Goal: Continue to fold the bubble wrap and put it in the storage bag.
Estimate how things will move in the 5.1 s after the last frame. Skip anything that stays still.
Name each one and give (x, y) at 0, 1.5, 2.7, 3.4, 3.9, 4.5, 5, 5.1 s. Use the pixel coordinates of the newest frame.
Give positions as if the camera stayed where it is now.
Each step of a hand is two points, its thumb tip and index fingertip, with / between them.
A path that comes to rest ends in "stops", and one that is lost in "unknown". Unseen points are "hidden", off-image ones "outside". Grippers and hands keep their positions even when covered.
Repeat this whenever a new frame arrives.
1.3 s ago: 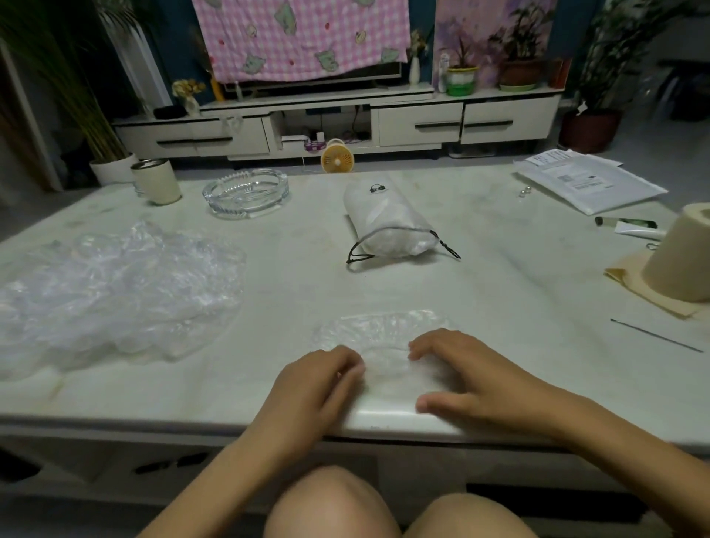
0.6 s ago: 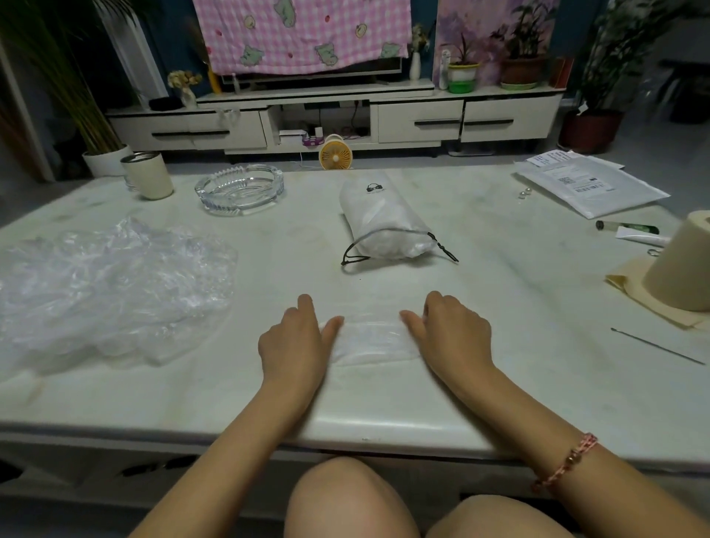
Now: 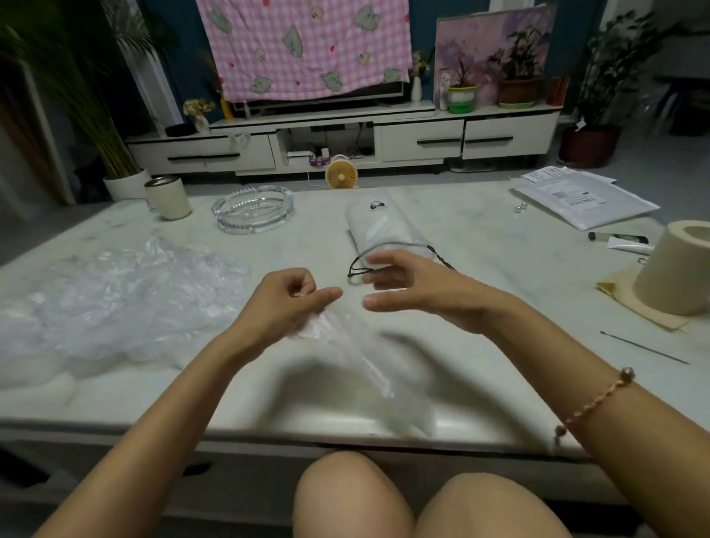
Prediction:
clear plastic wrap piece: (361, 353) (334, 353) (361, 338) (361, 357) (360, 361) (376, 344) (402, 257) (396, 258)
left hand: (339, 287)/(301, 295) (344, 315)/(355, 321) (338, 342)/(346, 324) (340, 345)/(342, 342) (351, 347)/(361, 341) (379, 349)/(377, 358) (369, 269)/(360, 245) (373, 257)/(361, 223)
right hand: (360, 305)/(360, 265) (362, 362)/(330, 301) (379, 350)/(367, 328) (358, 363)/(348, 343) (354, 374)/(346, 362) (373, 336)/(376, 339) (403, 261)/(405, 256) (399, 258)/(398, 251)

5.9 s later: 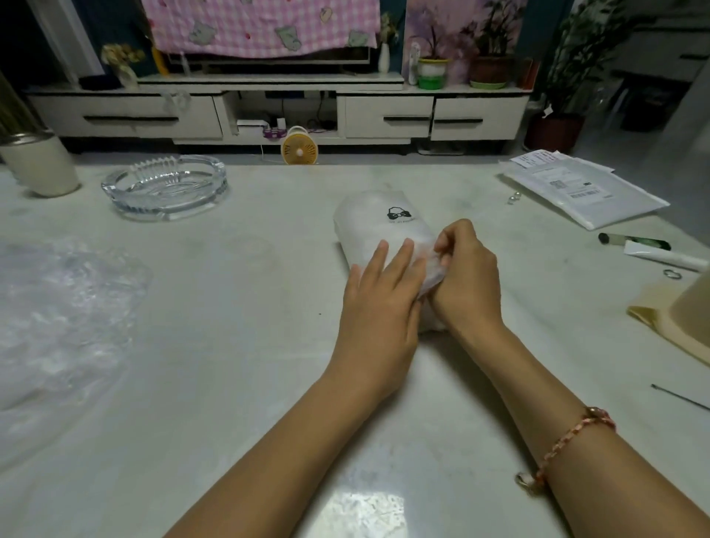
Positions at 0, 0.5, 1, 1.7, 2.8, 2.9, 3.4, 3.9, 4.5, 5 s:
clear plastic wrap piece: hidden hidden hidden (111, 347) (261, 402) (267, 399) (277, 416) (283, 404) (265, 422) (260, 429)
white drawstring storage bag: (388, 242) (362, 230) (366, 237) stops
left hand: (413, 293)/(419, 258) (330, 269)/(315, 232) (89, 363)/(71, 332) (144, 317)/(150, 319) (200, 403)/(175, 352) (191, 401)/(174, 361) (192, 363)/(199, 399) (175, 363)/(157, 374) (257, 447)/(250, 350) (216, 451)/(230, 419)
right hand: (432, 260)/(437, 245) (398, 274)/(392, 246) (327, 351)/(299, 339) (328, 333)/(310, 327) (319, 336)/(331, 319) (322, 335)/(331, 310) (307, 343)/(320, 328) (336, 315)/(346, 319) (274, 425)/(265, 339) (320, 537)/(321, 449)

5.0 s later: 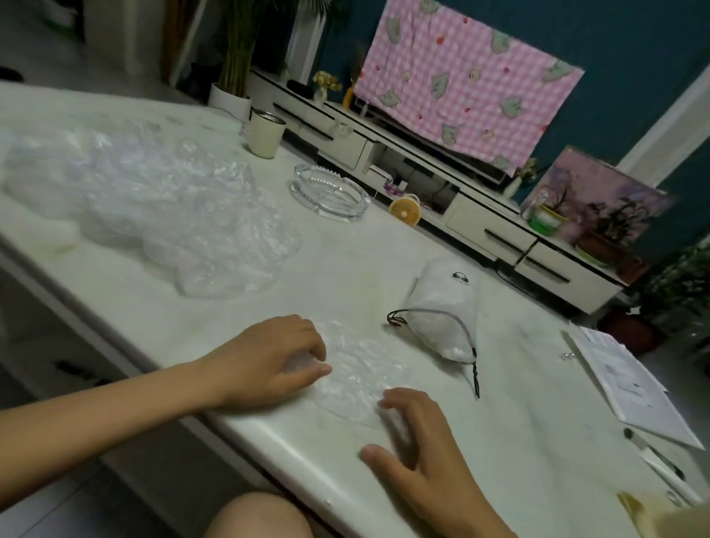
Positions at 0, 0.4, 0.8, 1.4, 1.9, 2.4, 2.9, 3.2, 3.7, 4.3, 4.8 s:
clear plastic wrap piece: (353, 373) (356, 362) (362, 353) (363, 351) (359, 374) (357, 367) (346, 373) (325, 364) (333, 324) (347, 322) (349, 333)
left hand: (336, 365)/(327, 358) (335, 375)/(330, 339) (332, 298)/(308, 321) (337, 309)/(315, 322) (347, 302)/(325, 304) (343, 300)/(336, 312) (348, 280)/(366, 317) (345, 327)/(358, 319) (325, 303)/(320, 308) (351, 329)/(345, 317) (331, 324)/(340, 309)
right hand: (364, 451)/(372, 412) (411, 363)/(409, 382) (400, 341)/(415, 374) (411, 339)/(405, 337) (339, 347)/(340, 347) (353, 322)/(346, 330) (363, 331)/(345, 322) (370, 322)/(359, 293) (332, 347)/(322, 337) (334, 327)/(336, 344) (347, 335)/(358, 323)

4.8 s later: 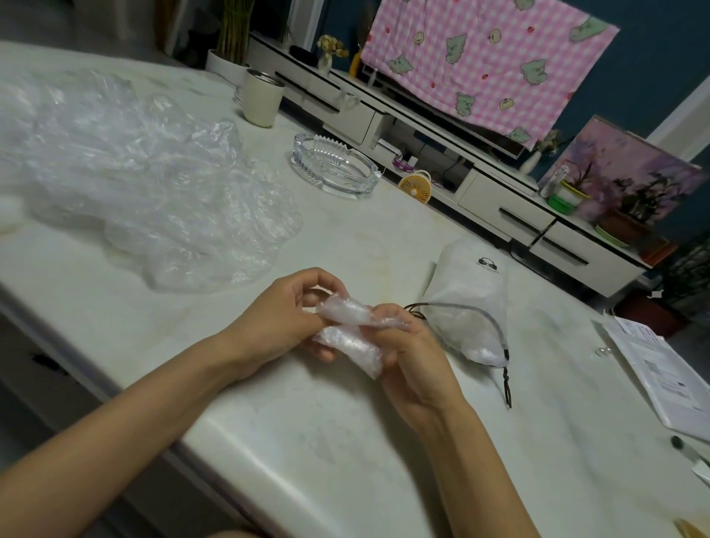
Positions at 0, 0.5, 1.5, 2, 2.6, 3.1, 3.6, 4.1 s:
clear plastic wrap piece: (357, 334) (350, 346) (354, 350) (364, 319) (436, 320) (474, 327) hidden hidden
white drawstring storage bag: (468, 301) (468, 301) (468, 301) (468, 301) (468, 301) (472, 292) (464, 288) (462, 286)
left hand: (336, 323)/(347, 305) (327, 325)/(351, 333) (358, 325)/(362, 318) (375, 312)/(372, 329) (401, 308)/(415, 300) (441, 289)/(447, 275) (460, 321)/(471, 313) (464, 329)/(471, 313)
right hand: (355, 336)/(369, 324) (349, 353)/(350, 336) (351, 359)/(356, 363) (362, 314)/(353, 308) (436, 322)/(465, 308) (469, 324)/(482, 321) (482, 324)/(491, 302) (480, 327)/(487, 305)

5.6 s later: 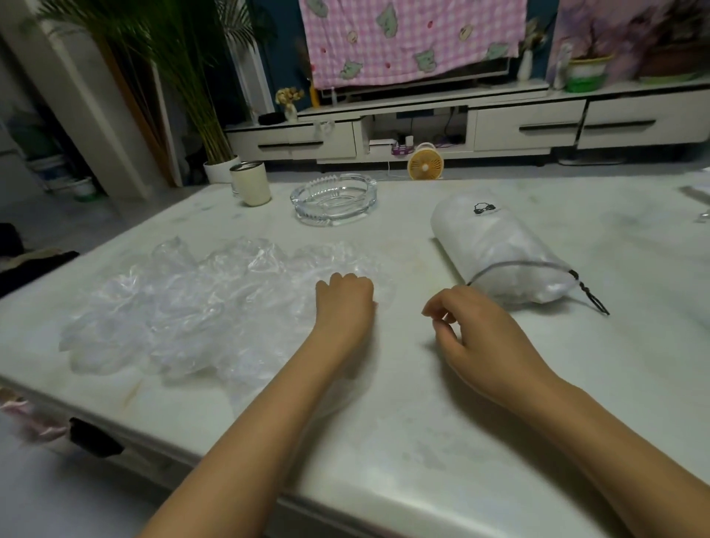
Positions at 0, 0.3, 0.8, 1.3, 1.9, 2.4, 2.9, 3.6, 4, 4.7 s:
clear plastic wrap piece: (322, 327) (343, 322) (521, 445) (525, 447) (519, 457) (508, 428) (526, 442) (520, 409) (516, 410) (552, 459)
left hand: (360, 291)/(359, 305) (384, 262)/(385, 268) (487, 461)/(530, 447) (489, 439)/(464, 365) (514, 376)/(483, 326) (498, 387)/(479, 335) outside/(493, 440) (428, 365)/(420, 431) (424, 380)/(386, 378) (529, 359)/(458, 355)
right hand: (438, 319)/(423, 314) (487, 276)/(467, 272) (563, 378)/(533, 360) (604, 432)/(565, 360) (527, 382)/(520, 326) (539, 406)/(543, 349) (579, 490)/(581, 490) (595, 367)/(623, 419) (614, 361)/(659, 370) (499, 388)/(494, 374)

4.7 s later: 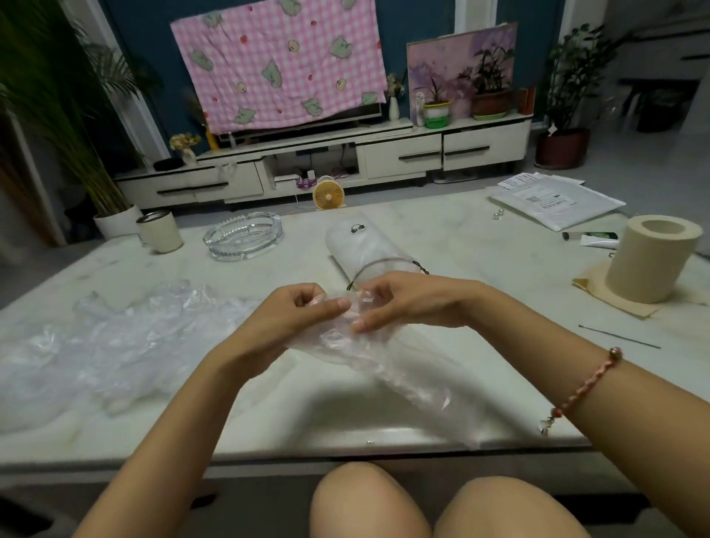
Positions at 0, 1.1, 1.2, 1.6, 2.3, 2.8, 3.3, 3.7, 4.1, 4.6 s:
clear plastic wrap piece: (379, 357) (431, 376) (430, 377) (421, 354) (404, 332) (414, 311) (413, 308) (426, 321) (428, 334) (421, 325)
left hand: (356, 305)/(320, 312) (404, 291)/(427, 304) (410, 314)/(426, 311) (418, 312)/(423, 314) (397, 321)/(400, 320) (419, 302)/(427, 307) (406, 315)/(403, 307) (412, 328)/(421, 314) (402, 306)/(424, 313) (400, 316)/(402, 306)
right hand: (350, 328)/(351, 324) (440, 307)/(407, 319) (443, 305)/(411, 322) (449, 295)/(428, 306) (414, 372)/(384, 368) (414, 327)/(421, 341) (418, 325)/(431, 298) (428, 313)/(412, 311) (459, 323)/(436, 337) (416, 326)/(405, 319)

